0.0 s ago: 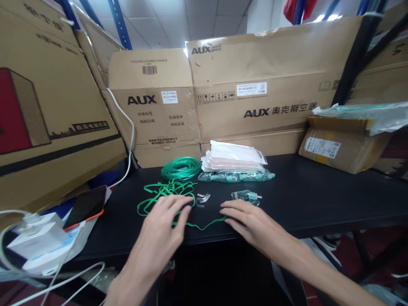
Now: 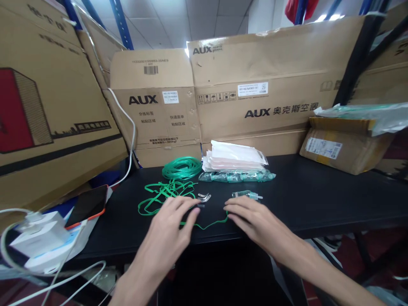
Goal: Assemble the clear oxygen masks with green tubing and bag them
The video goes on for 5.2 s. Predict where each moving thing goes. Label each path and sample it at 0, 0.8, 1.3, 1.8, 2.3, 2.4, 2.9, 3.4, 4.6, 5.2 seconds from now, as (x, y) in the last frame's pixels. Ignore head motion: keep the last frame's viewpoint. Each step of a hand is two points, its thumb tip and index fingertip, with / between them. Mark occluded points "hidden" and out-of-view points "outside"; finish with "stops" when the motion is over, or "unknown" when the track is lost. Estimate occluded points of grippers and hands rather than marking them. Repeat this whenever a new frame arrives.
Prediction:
clear oxygen mask: (245, 196) (245, 184) (240, 190) (238, 192) (236, 193) (235, 193) (233, 197) (232, 196) (230, 192) (236, 193)
green elastic strap: (203, 228) (179, 222) (177, 220) (196, 236) (195, 238) (195, 238) (197, 239) (197, 239) (214, 215) (200, 220)
left hand: (196, 208)/(200, 201) (240, 209)/(245, 206) (229, 195)/(233, 196) (230, 194)/(233, 197) (234, 196)/(238, 198) (233, 196)/(237, 199) (233, 194)/(238, 206) (233, 196)/(239, 205) (232, 194)/(236, 203) (187, 182)/(189, 185)
right hand: (231, 214)/(224, 210) (243, 185)/(240, 179) (239, 185)/(238, 183) (238, 188)/(238, 186) (237, 191)/(236, 187) (238, 191)/(236, 185) (235, 196)/(234, 202) (239, 193)/(239, 200) (261, 182)/(255, 186) (234, 196)/(233, 189)

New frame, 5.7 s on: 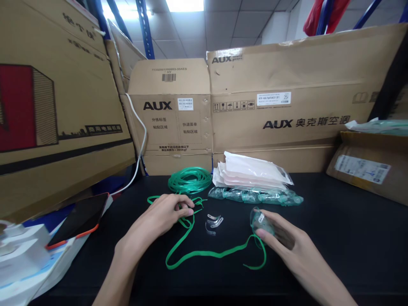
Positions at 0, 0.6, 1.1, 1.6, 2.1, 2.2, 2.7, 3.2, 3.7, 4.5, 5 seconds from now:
clear oxygen mask: (261, 222) (260, 225) (261, 230) (262, 225) (262, 225) (262, 225) (262, 234) (258, 239) (263, 246) (260, 227) (262, 223)
green elastic strap: (210, 254) (219, 247) (218, 274) (227, 256) (230, 263) (230, 263) (236, 248) (233, 242) (242, 229) (255, 267) (251, 257)
left hand: (193, 211)/(193, 211) (217, 204)/(212, 202) (238, 218)/(227, 219) (244, 218)/(248, 227) (246, 225)/(246, 237) (245, 225)/(246, 237) (247, 224)/(248, 228) (250, 224)/(251, 227) (261, 238)/(263, 229) (260, 234)/(261, 228) (255, 231)/(259, 224)
right hand: (258, 228)/(254, 214) (258, 231)/(251, 214) (258, 238)/(252, 221) (262, 232)/(255, 217) (263, 229)/(254, 215) (262, 231)/(254, 217) (256, 245)/(257, 226) (264, 239)/(258, 230) (263, 232)/(260, 236) (283, 225)/(280, 229) (283, 220)/(278, 208)

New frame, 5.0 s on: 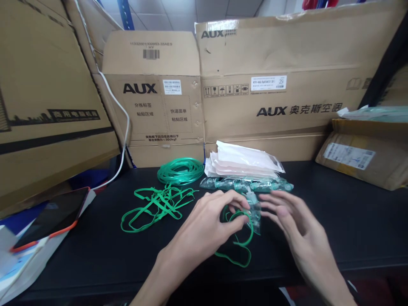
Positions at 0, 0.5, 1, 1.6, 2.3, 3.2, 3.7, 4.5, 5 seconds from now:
clear oxygen mask: (252, 212) (289, 194) (255, 211) (255, 209) (360, 169) (300, 181) (266, 213) (263, 217) (261, 211)
green elastic strap: (241, 247) (247, 204) (228, 226) (227, 227) (318, 194) (284, 219) (280, 242) (277, 248) (279, 240)
coil of green tubing: (180, 168) (179, 169) (178, 169) (175, 158) (255, 230) (234, 228) (245, 231) stops
left hand: (245, 220)/(249, 214) (225, 218)/(225, 208) (170, 164)/(166, 163) (172, 141)/(166, 137) (228, 204)/(224, 194) (217, 240)/(226, 248) (240, 220)/(242, 221) (243, 214)/(247, 214) (240, 208)/(243, 205)
right hand: (274, 208)/(269, 196) (284, 202)/(284, 188) (256, 217)/(253, 201) (257, 215)/(251, 201) (360, 174)/(345, 156) (304, 188)/(295, 173) (261, 227)/(249, 203) (255, 230)/(245, 207) (254, 216)/(251, 209)

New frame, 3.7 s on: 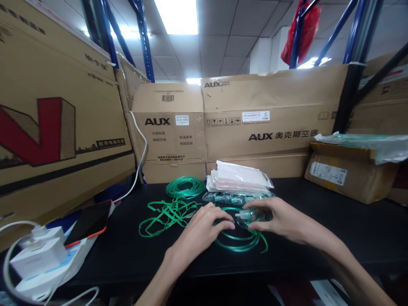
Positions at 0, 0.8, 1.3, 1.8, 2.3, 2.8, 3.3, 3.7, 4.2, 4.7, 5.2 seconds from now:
clear oxygen mask: (252, 218) (250, 220) (249, 216) (247, 216) (247, 215) (247, 222) (248, 237) (249, 241) stops
green elastic strap: (261, 239) (259, 243) (261, 237) (257, 238) (257, 236) (258, 242) (245, 217) (246, 218) (245, 219) (248, 221) (249, 221)
left hand: (234, 224)/(236, 225) (235, 218)/(239, 219) (233, 214)/(236, 212) (229, 212)/(233, 213) (230, 213)/(235, 214) (233, 217)/(236, 220) (229, 241)/(232, 241) (232, 243)/(234, 243) (230, 245)/(234, 247) (228, 242)/(234, 244) (227, 243)/(236, 247)
right hand: (247, 227)/(240, 211) (243, 229)/(238, 215) (242, 219)/(242, 216) (240, 218)/(239, 215) (240, 222)/(241, 211) (241, 221)/(239, 219) (244, 246)/(239, 231) (244, 252)/(239, 233) (246, 254)/(241, 233) (244, 253)/(238, 234) (242, 253)/(238, 237)

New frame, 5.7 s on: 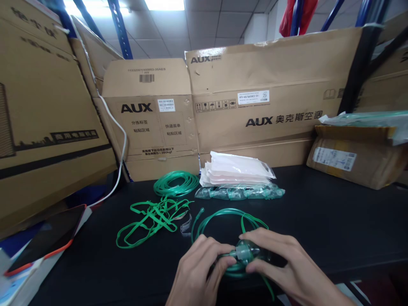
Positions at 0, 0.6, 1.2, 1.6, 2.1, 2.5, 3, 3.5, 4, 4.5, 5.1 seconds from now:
clear oxygen mask: (250, 252) (250, 250) (252, 254) (254, 255) (254, 257) (250, 252) (247, 254) (249, 255) (252, 254) (253, 261) (259, 245)
green elastic strap: (251, 222) (250, 222) (250, 225) (250, 224) (251, 226) (253, 222) (253, 221) (252, 223) (251, 225) (253, 229) (254, 213)
left hand: (227, 255)/(235, 257) (227, 254)/(236, 250) (227, 255)/(235, 257) (229, 257)/(236, 260) (229, 257)/(238, 261) (230, 255)/(237, 256) (231, 256)/(240, 261) (225, 254)/(241, 256) (232, 258)/(241, 253) (223, 256)/(239, 262) (230, 264)/(236, 244)
right hand: (244, 268)/(238, 244) (243, 261)/(240, 239) (245, 263)/(239, 242) (247, 272)/(240, 245) (247, 275)/(239, 246) (248, 266)/(240, 238) (252, 267)/(242, 241) (249, 273)/(242, 245) (248, 267)/(244, 244) (246, 282)/(245, 253) (263, 254)/(247, 236)

